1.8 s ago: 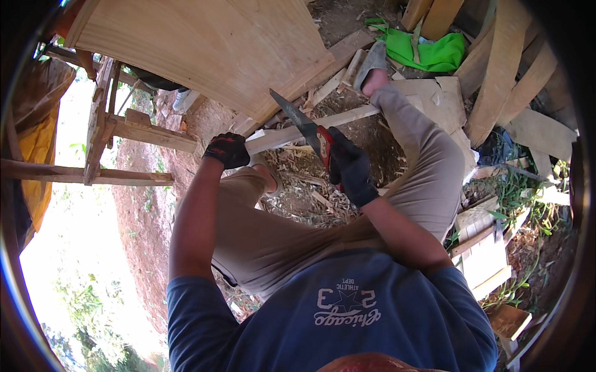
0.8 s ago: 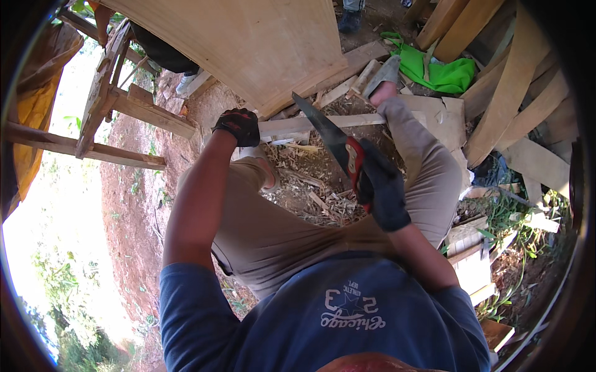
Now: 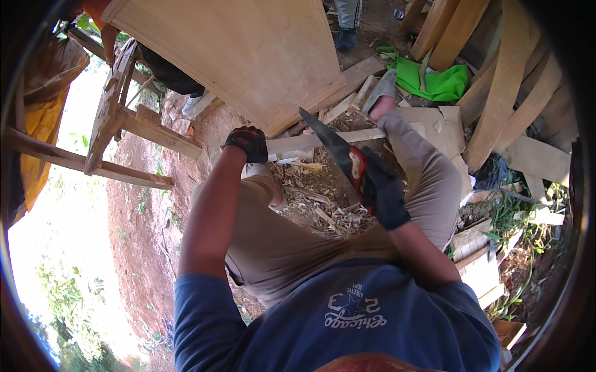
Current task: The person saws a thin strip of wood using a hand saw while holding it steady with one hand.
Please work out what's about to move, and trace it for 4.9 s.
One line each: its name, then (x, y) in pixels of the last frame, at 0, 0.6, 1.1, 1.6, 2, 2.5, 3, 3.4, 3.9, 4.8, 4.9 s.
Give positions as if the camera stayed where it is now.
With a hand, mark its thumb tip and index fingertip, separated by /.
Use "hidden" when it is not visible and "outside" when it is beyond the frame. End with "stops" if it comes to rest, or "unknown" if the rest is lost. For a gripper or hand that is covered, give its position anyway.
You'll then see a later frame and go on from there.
hand saw with red handle: (344, 155) (338, 145) (355, 167) (325, 138) (330, 142) (351, 142) (330, 141) (326, 144) (323, 144) (321, 138) (316, 137)
left hand: (259, 159)/(256, 146) (258, 149)/(257, 140) (258, 160)/(257, 147) (262, 161)/(258, 151) (283, 165)/(261, 154) (272, 162)/(257, 139) (258, 170)/(257, 158) (295, 162)/(273, 168) (297, 158)/(278, 163) stops
right hand: (370, 163)/(362, 154) (366, 150)/(356, 144) (397, 181)/(383, 167) (352, 143)/(343, 136) (357, 149)/(351, 138) (375, 157)/(369, 143) (354, 164)/(351, 146) (348, 163)/(344, 147) (347, 161)/(343, 146) (342, 148)/(334, 136) (336, 146)/(331, 134)

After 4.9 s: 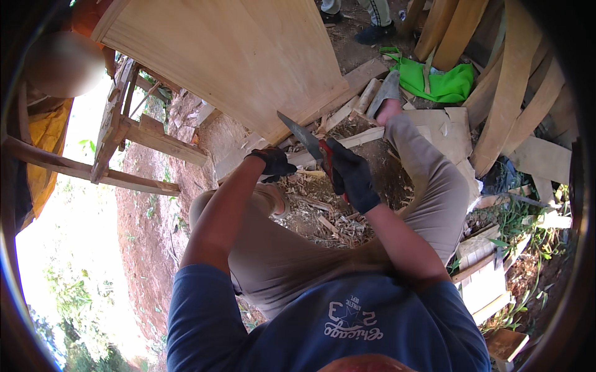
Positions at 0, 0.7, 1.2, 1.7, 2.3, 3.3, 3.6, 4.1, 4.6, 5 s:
hand saw with red handle: (315, 147) (338, 167) (403, 187) (389, 194) (373, 175) (328, 156) (332, 164) (339, 169) (357, 187) (364, 182)
left hand: (297, 170)/(280, 175) (299, 169)/(282, 175) (293, 172)/(280, 164) (295, 160)/(286, 148) (293, 163)/(285, 158) (299, 164)/(283, 167) stops
right hand: (335, 157)/(331, 143) (374, 182)/(364, 168) (438, 237)/(434, 207) (416, 234)/(416, 212) (406, 208)/(403, 183) (353, 177)/(349, 159) (361, 181)/(355, 164) (375, 187)/(365, 173) (396, 208)/(384, 191) (408, 200)/(393, 185)

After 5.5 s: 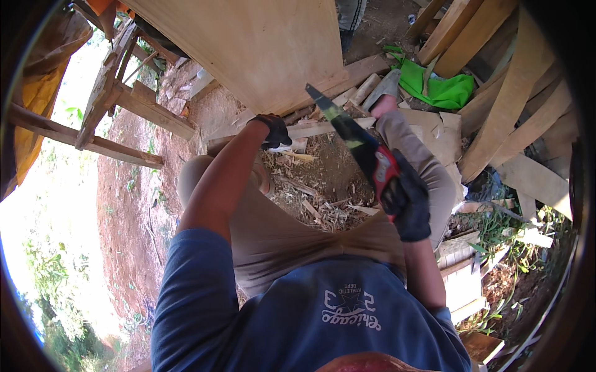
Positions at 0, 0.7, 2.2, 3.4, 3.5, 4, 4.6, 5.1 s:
hand saw with red handle: (364, 148) (318, 126) (401, 170) (326, 136) stops
left hand: (291, 144)/(276, 147) (293, 146)/(280, 146) (293, 136)/(285, 121) (294, 149)/(283, 129) stops
right hand: (405, 174)/(392, 155) (350, 138)/(342, 128) (417, 218)/(420, 213) (354, 152)/(348, 138) (353, 151)/(346, 138) (359, 151)/(349, 139) (349, 153)/(345, 137) (352, 150)/(346, 137)

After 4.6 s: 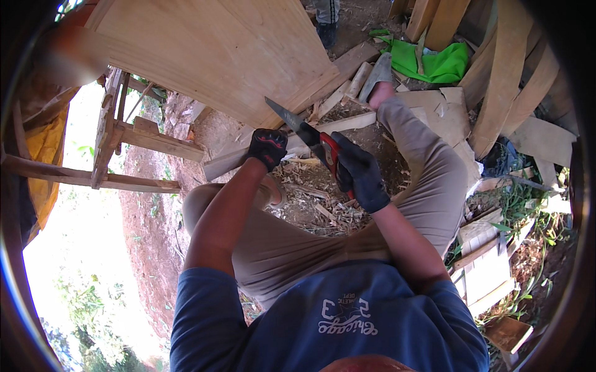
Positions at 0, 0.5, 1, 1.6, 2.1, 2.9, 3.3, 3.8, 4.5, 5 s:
hand saw with red handle: (311, 137) (315, 137) (313, 137) (326, 152) (323, 151) (329, 153) (331, 148) (319, 146) (327, 156) (332, 158)
left hand: (287, 151)/(280, 139) (287, 154)/(278, 138) (289, 159)/(280, 143) (292, 157)/(281, 145) (287, 153)/(280, 143) (286, 151)/(281, 142) (280, 152)/(277, 142) (289, 158)/(283, 147) (292, 160)/(286, 151) (290, 154)/(284, 146)
right hand: (341, 154)/(336, 138) (344, 151)/(337, 138) (341, 155)/(335, 141) (362, 175)/(354, 159) (356, 178)/(352, 159) (368, 177)/(361, 162) (369, 174)/(362, 159) (350, 170)/(346, 155) (361, 171)/(354, 160) (368, 171)/(358, 163)

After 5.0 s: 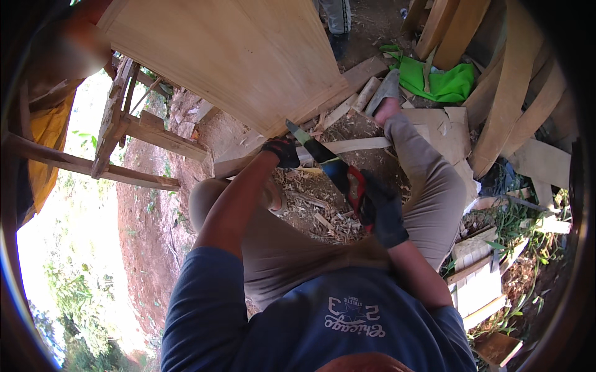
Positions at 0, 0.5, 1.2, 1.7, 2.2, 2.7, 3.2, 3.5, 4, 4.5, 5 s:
hand saw with red handle: (336, 169) (340, 170) (360, 188) (326, 148) (321, 147) (321, 150) (338, 167) (351, 176) (320, 142) (317, 146) (323, 150)
left hand: (294, 162)/(289, 154) (291, 158)/(287, 150) (293, 156)/(289, 147) (294, 147)/(293, 145) (295, 146)/(294, 145) (295, 151)/(296, 144) (299, 158)/(297, 150) (298, 161)/(296, 153) (302, 168)/(297, 161) (301, 170)/(297, 164) (303, 170)/(298, 167)
right hand: (370, 184)/(361, 176) (379, 184)/(369, 179) (395, 209)/(386, 196) (360, 152)/(352, 145) (352, 151)/(344, 143) (348, 157)/(342, 150) (371, 184)/(364, 173) (384, 201)/(379, 185) (346, 151)/(342, 141) (342, 155)/(337, 147) (350, 159)/(342, 154)

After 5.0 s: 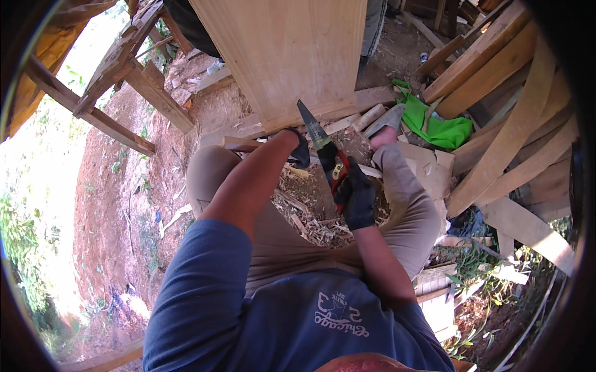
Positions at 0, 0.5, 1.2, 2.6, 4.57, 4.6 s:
hand saw with red handle: (329, 154) (352, 202) (337, 151) (351, 191) (333, 168) (335, 173)
left hand: (299, 168)/(293, 165) (299, 166)/(295, 164) (301, 161)/(300, 151) (298, 164)/(297, 155) (297, 168)/(291, 159) (297, 168)/(291, 159)
right hand: (352, 169)/(344, 163) (375, 243)/(378, 219) (363, 171)/(357, 161) (388, 214)/(375, 202) (356, 184)/(351, 176) (358, 190)/(353, 181)

